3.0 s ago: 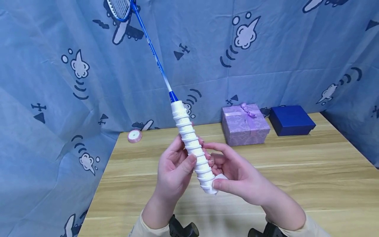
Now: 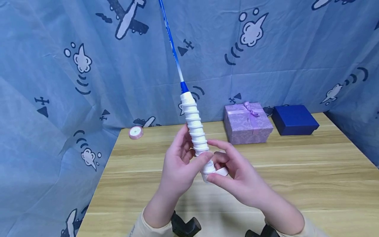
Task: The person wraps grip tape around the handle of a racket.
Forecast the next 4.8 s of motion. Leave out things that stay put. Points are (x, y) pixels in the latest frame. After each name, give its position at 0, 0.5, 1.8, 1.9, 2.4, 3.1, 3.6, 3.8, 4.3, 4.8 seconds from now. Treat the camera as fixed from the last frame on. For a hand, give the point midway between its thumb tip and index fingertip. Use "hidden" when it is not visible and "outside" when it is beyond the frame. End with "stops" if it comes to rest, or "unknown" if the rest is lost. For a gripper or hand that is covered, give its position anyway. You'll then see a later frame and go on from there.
blue badminton racket: (177, 63) (166, 65) (166, 67) (164, 68) (166, 66) (167, 66) (160, 70) (158, 72) (147, 77) (157, 75)
white grip tape: (198, 137) (193, 137) (194, 139) (192, 139) (192, 140) (194, 140) (191, 139) (190, 141) (190, 144) (195, 150)
right hand: (214, 160) (218, 161) (216, 163) (215, 164) (221, 174) (223, 176) (219, 175) (219, 175) (220, 171) (219, 179)

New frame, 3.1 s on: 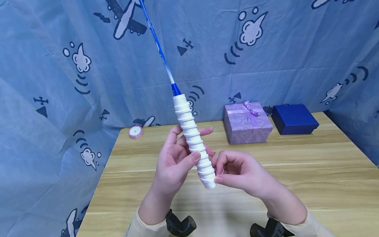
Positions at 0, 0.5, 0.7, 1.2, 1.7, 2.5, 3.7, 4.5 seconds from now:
blue badminton racket: (166, 67) (159, 70) (158, 72) (146, 77) (156, 76) (184, 79) (161, 122) (160, 157)
white grip tape: (194, 141) (191, 140) (190, 141) (190, 145) (195, 151) (219, 148) (231, 167) (236, 171)
left hand: (204, 138) (205, 139) (203, 137) (204, 139) (209, 143) (197, 137) (213, 150) (216, 170)
right hand: (223, 176) (219, 175) (219, 176) (220, 171) (219, 180) (239, 178) (259, 183) (265, 177)

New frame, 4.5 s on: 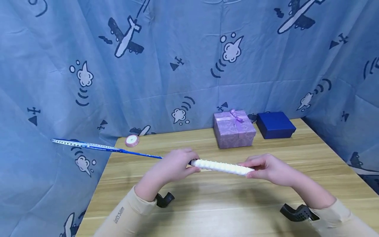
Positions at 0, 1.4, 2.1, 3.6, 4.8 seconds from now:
blue badminton racket: (155, 157) (157, 187) (157, 187) (164, 192) (173, 193)
white grip tape: (223, 167) (228, 176) (226, 181) (232, 184) (241, 184)
left hand: (205, 167) (212, 179) (211, 184) (217, 187) (225, 187)
right hand: (247, 171) (254, 175) (254, 180) (257, 181) (266, 180)

